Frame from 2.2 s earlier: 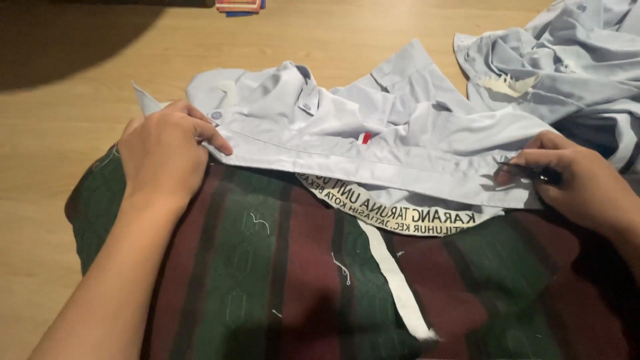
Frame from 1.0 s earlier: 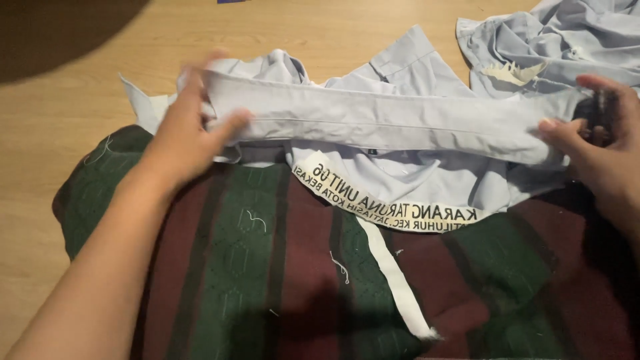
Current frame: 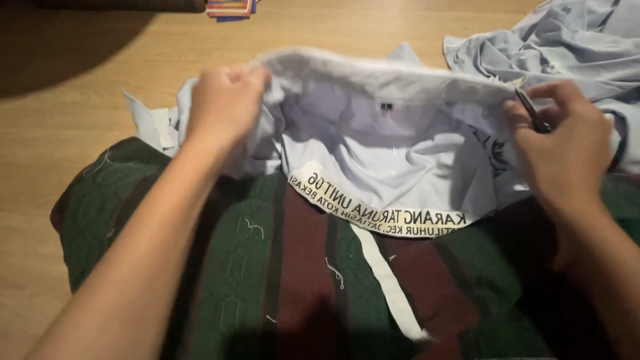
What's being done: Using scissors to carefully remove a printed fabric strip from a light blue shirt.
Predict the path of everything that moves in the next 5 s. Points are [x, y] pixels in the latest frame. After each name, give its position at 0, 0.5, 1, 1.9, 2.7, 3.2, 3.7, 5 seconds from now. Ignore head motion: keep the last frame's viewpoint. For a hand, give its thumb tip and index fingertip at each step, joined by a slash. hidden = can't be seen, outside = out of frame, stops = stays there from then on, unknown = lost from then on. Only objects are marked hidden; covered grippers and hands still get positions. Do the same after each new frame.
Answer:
light blue shirt with black name tag: [370, 140] [382, 136] [385, 126] hidden [367, 99] [332, 113] [316, 123] [341, 137]
black thread snips: [533, 112] [504, 81] [506, 27] [505, 120] outside hidden hidden [366, 75]
left hand: [259, 78]/[257, 106] [339, 87]/[296, 32] [379, 46]/[382, 30] unknown
right hand: [515, 108]/[530, 97] [462, 100]/[453, 57] [444, 48]/[452, 32] [424, 138]/[469, 87] [629, 101]/[633, 68] [457, 122]/[471, 86] [462, 129]/[463, 125] [335, 95]/[345, 73]

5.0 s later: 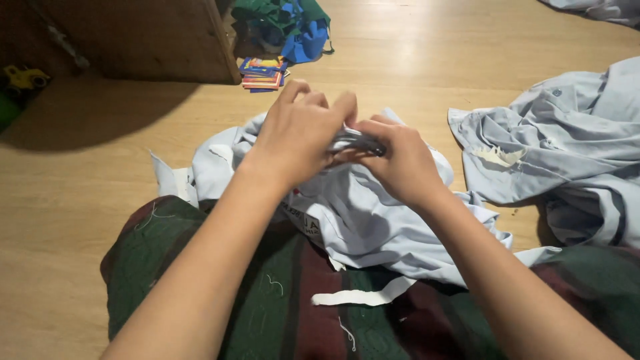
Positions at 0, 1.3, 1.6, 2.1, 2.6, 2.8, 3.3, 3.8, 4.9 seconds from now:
light blue shirt with black name tag: [345, 195] [387, 170] [398, 153] [380, 174] [391, 174] [387, 174] [402, 172] [396, 187] [361, 167]
black thread snips: [368, 144] [504, 197] [501, 197] [499, 208] [496, 214] [497, 212] [493, 213] [501, 163] hidden
left hand: [331, 162]/[345, 114] [349, 186]/[338, 178] [278, 87]/[281, 92] [380, 186]/[369, 172] [389, 203]/[383, 202] [400, 244]/[394, 253] [405, 188]/[399, 183] [392, 154]/[397, 63] [359, 101]/[375, 92]
right hand: [340, 159]/[349, 141] [550, 160]/[539, 162] [547, 154]/[529, 157] [533, 167]/[521, 174] [527, 162]/[524, 175] [527, 161]/[525, 175] [525, 161]/[523, 172] [479, 160]/[482, 161] [414, 103]/[406, 100]

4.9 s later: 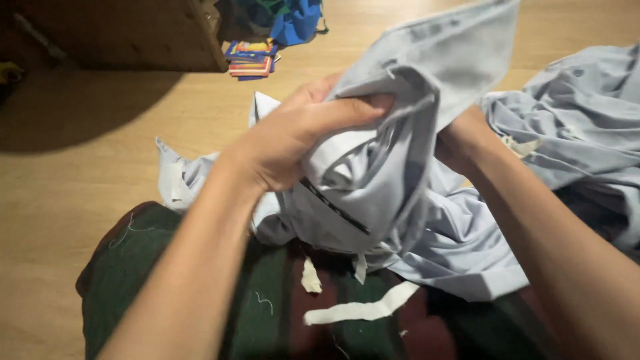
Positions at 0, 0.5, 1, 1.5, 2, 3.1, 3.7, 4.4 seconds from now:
light blue shirt with black name tag: [370, 175] [329, 110] [341, 127] [324, 128] [349, 189] [248, 164] [196, 147] [159, 179]
light blue shirt with printed strip: [575, 130] [575, 130] [575, 130] [575, 130] [575, 130] [575, 130] [575, 130] outside
black thread snips: hidden hidden hidden hidden [461, 119] [424, 187] [330, 183] [599, 179]
left hand: [370, 109]/[388, 95] outside outside [180, 18]/[202, 10] [158, 143]/[174, 131] [339, 201]/[314, 146] [243, 160]/[196, 145] [354, 219]/[359, 184]
right hand: [429, 102]/[419, 97] [428, 97]/[419, 99] [444, 135]/[436, 138] [447, 100]/[437, 115] [449, 106]/[439, 117] [424, 204]/[423, 172] [327, 191]/[320, 159] [588, 196]/[608, 143]

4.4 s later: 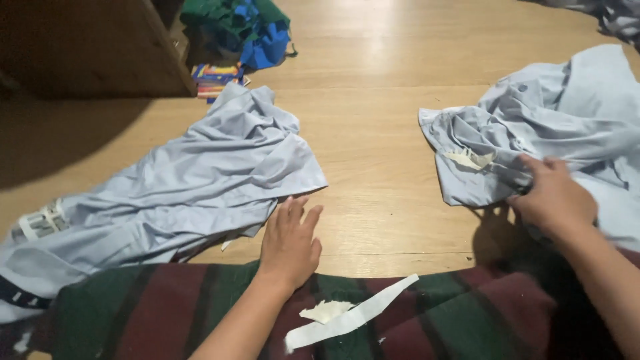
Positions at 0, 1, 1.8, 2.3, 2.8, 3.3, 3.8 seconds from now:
light blue shirt with printed strip: [550, 140] [523, 167] [516, 203] [541, 262] [485, 326] [463, 267] [444, 247]
black thread snips: [524, 190] [480, 192] hidden hidden [247, 358] [430, 227] [501, 143]
left hand: [314, 240]/[317, 207] [228, 198]/[222, 205] [245, 190]/[280, 183] [345, 228]/[324, 194] [175, 179]/[172, 184] [368, 305]/[348, 226] [300, 331]/[289, 238]
right hand: [516, 205]/[528, 158] [438, 190]/[445, 194] [368, 239]/[370, 246] [326, 338]/[318, 323] outside/[245, 355] [414, 242]/[419, 243] [482, 162]/[499, 110]

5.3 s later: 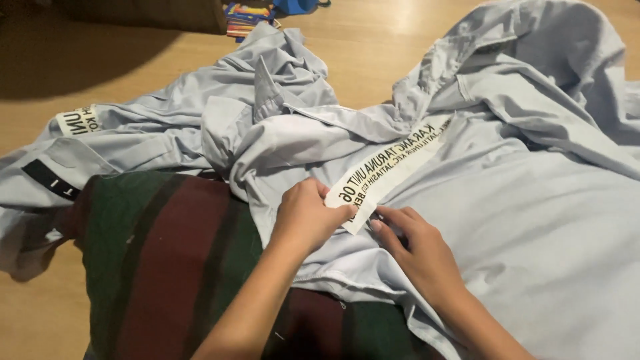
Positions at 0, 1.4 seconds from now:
light blue shirt with printed strip: [450, 185] [531, 212]
black thread snips: [390, 228] [423, 186]
left hand: [349, 212]/[328, 210] [355, 169]/[355, 179]
right hand: [377, 230]/[376, 216] [413, 193]/[403, 168]

